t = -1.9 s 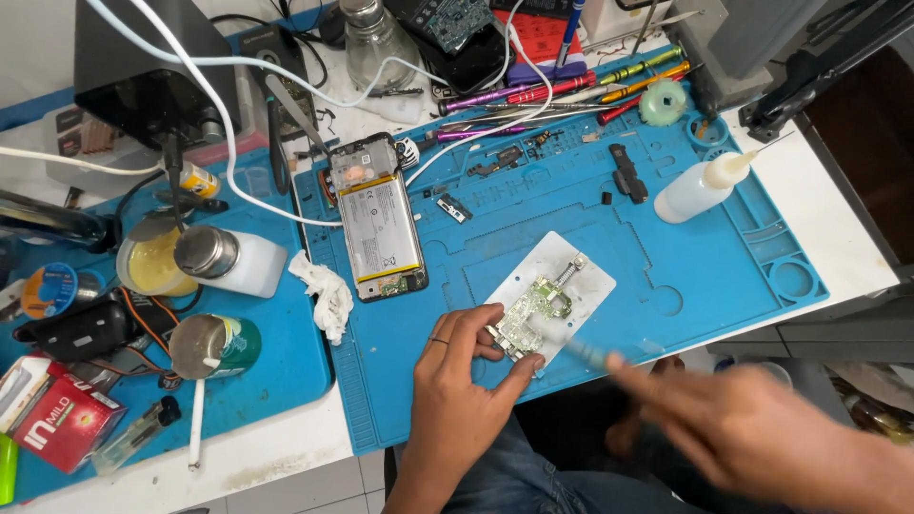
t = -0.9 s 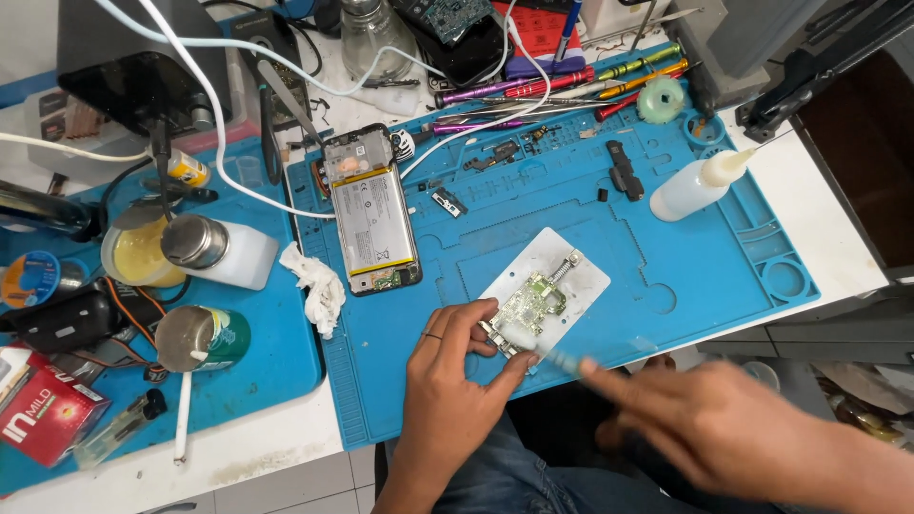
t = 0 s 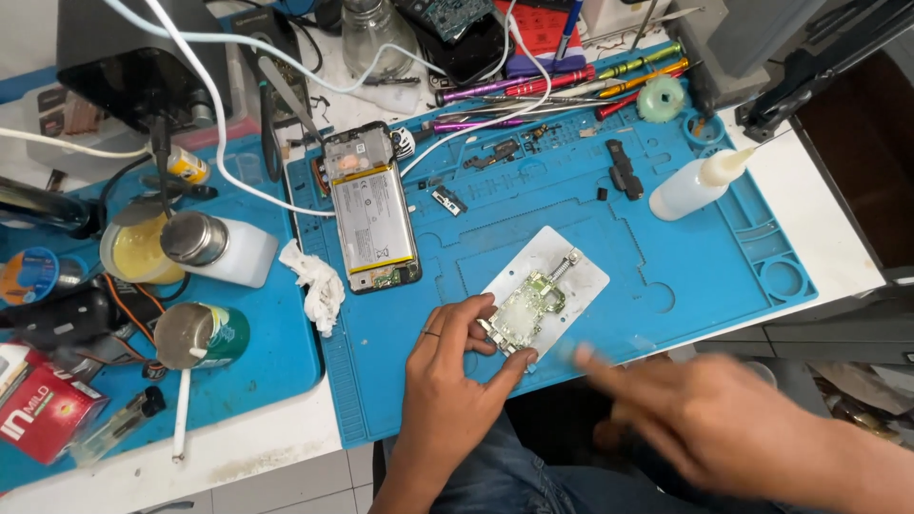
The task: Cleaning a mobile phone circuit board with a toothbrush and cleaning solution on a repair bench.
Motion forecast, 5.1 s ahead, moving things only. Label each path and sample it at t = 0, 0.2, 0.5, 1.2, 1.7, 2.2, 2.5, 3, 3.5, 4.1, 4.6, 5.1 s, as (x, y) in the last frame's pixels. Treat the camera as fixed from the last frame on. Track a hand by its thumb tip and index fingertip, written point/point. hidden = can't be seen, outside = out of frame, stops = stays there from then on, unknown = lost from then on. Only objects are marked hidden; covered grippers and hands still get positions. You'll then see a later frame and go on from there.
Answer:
pale blue toothbrush: (564, 347) (576, 299) (561, 344) (563, 349) (585, 306) (576, 303) (569, 317) (571, 312) (552, 344) (556, 332) (553, 342) (561, 333)
left hand: (529, 353)/(494, 301) (528, 354)/(490, 298) (533, 353)/(495, 301) (529, 352)/(487, 299) (522, 353)/(482, 302) (506, 347)/(486, 308) (501, 347)/(487, 312) (494, 350)/(483, 326) (494, 349)/(479, 322) (482, 350)/(474, 320) (497, 350)/(485, 322) (492, 348)/(484, 324)
right hand: (625, 420)/(580, 349) (637, 388)/(597, 311) (624, 413)/(572, 343) (628, 418)/(577, 348) (642, 387)/(599, 315) (637, 384)/(599, 312) (633, 396)/(588, 324) (636, 385)/(592, 319) (623, 405)/(568, 346) (631, 399)/(575, 338) (622, 408)/(571, 348) (629, 397)/(579, 339)

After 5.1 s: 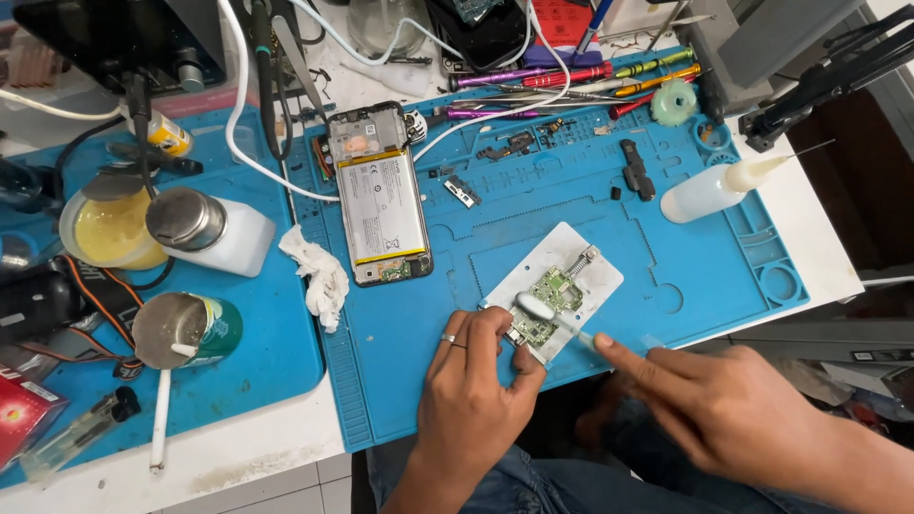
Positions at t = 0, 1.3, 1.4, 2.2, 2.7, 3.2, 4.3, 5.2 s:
pale blue toothbrush: (578, 333) (579, 339) (590, 324) (596, 310) (581, 334) (564, 353) (586, 334) (575, 347)
left hand: (514, 348)/(508, 322) (515, 348)/(509, 325) (517, 351)/(509, 319) (549, 345)/(511, 288) stops
right hand: (646, 397)/(599, 339) (644, 411)/(601, 350) (653, 392)/(612, 326) (652, 380)/(621, 320) (646, 389)/(606, 337) (621, 423)/(592, 358) (649, 384)/(614, 333) (636, 402)/(606, 352)

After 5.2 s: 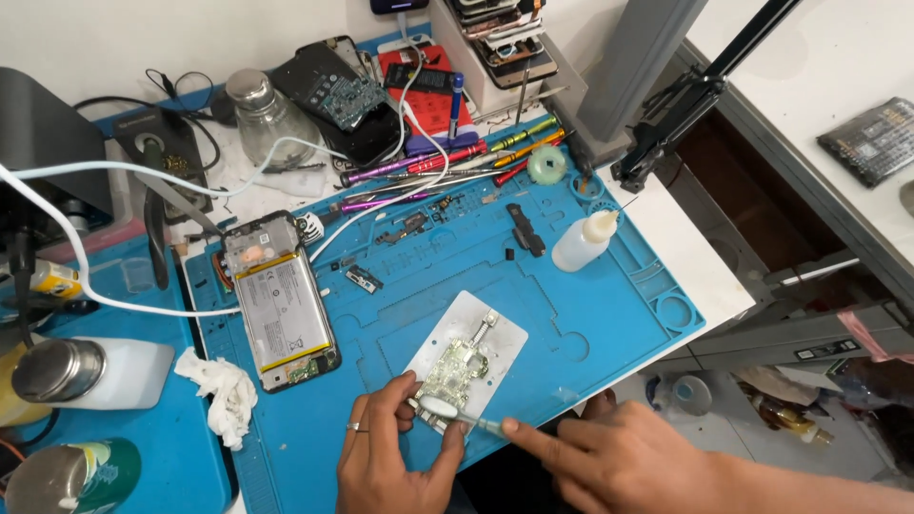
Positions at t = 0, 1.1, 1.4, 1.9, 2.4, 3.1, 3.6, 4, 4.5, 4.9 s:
pale blue toothbrush: (484, 423) (483, 419) (484, 411) (504, 380) (502, 376) (486, 423) (492, 411) (496, 385) (487, 417) (513, 366)
right hand: (552, 469)/(511, 423) (556, 479)/(513, 419) (554, 474)/(512, 413) (563, 447)/(527, 385) (566, 432)/(526, 377) (557, 479)/(512, 423) (548, 478)/(515, 409) (559, 436)/(515, 384) (553, 473)/(510, 417) (575, 426)/(537, 370)

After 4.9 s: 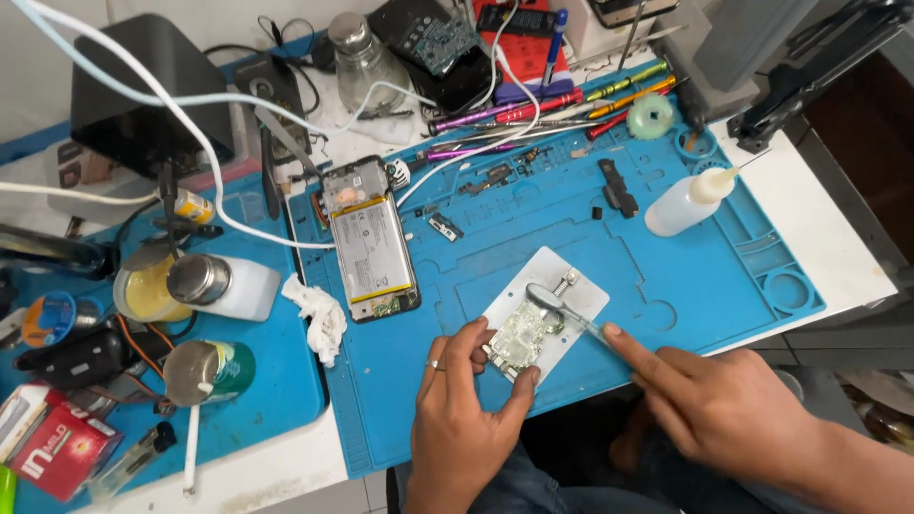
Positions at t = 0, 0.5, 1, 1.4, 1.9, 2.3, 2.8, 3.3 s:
pale blue toothbrush: (588, 326) (575, 346) (564, 373) (590, 334) (597, 320) (566, 380) (567, 384) (585, 344)
left hand: (529, 370)/(483, 323) (535, 375)/(487, 322) (508, 378)/(488, 326) (507, 373)/(489, 328) (513, 371)/(492, 327) (513, 373)/(488, 325) stops
right hand: (649, 393)/(614, 332) (642, 407)/(601, 349) (623, 446)/(592, 375) (652, 404)/(617, 342) (658, 389)/(623, 325) (635, 435)/(599, 371) (637, 439)/(601, 372) (647, 415)/(609, 351)

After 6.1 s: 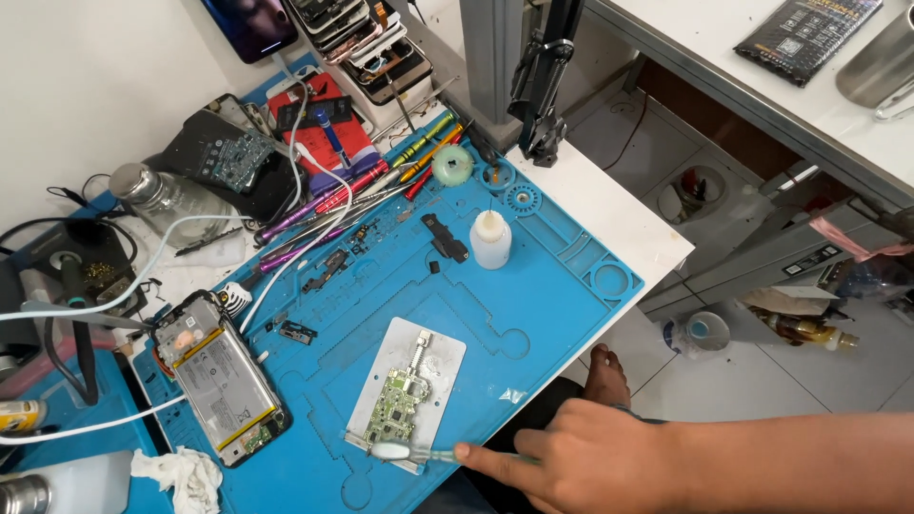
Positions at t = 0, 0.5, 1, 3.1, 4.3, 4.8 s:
pale blue toothbrush: (436, 454) (450, 409) (444, 422) (441, 409) (435, 439) (445, 424)
right hand: (522, 477)/(462, 435) (524, 453)/(470, 405) (522, 462)/(465, 414) (516, 459)/(464, 406) (519, 485)/(457, 433) (523, 465)/(464, 418)

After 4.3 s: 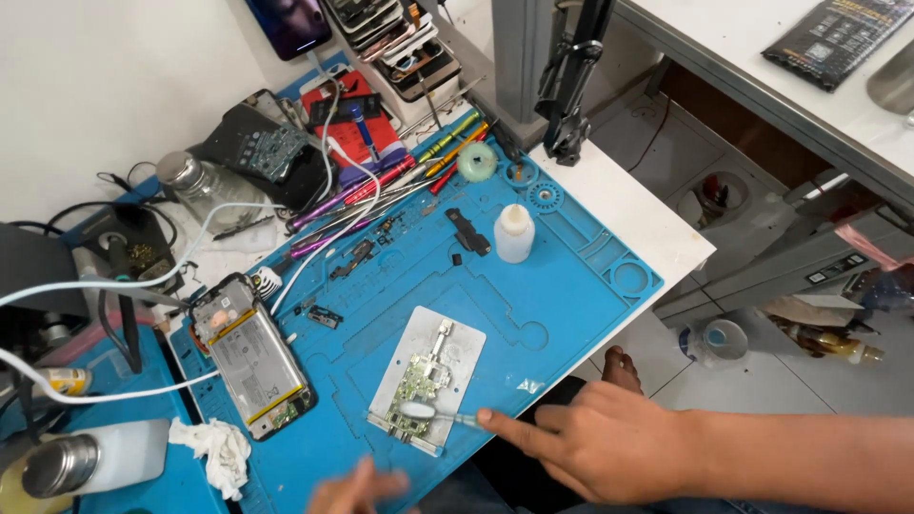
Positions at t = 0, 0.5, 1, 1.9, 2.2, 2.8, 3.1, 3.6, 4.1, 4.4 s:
pale blue toothbrush: (460, 418) (469, 405) (473, 368) (467, 370) (465, 418) (460, 431) (461, 426) (468, 433) (460, 422) (461, 432)
left hand: (373, 452)/(414, 477) (432, 434)/(366, 381) (431, 434)/(368, 390) (416, 440)/(366, 404) (411, 441)/(374, 419) (404, 438)/(374, 417) (406, 440)/(374, 414) (424, 444)/(379, 403) (425, 438)/(376, 399) (427, 437)/(370, 396)
right hand: (540, 466)/(481, 414) (544, 448)/(489, 400) (545, 414)/(495, 366) (538, 432)/(485, 385) (540, 464)/(489, 410) (539, 473)/(483, 427) (536, 462)/(483, 419) (543, 473)/(490, 431) (539, 468)/(486, 420) (540, 478)/(485, 428)

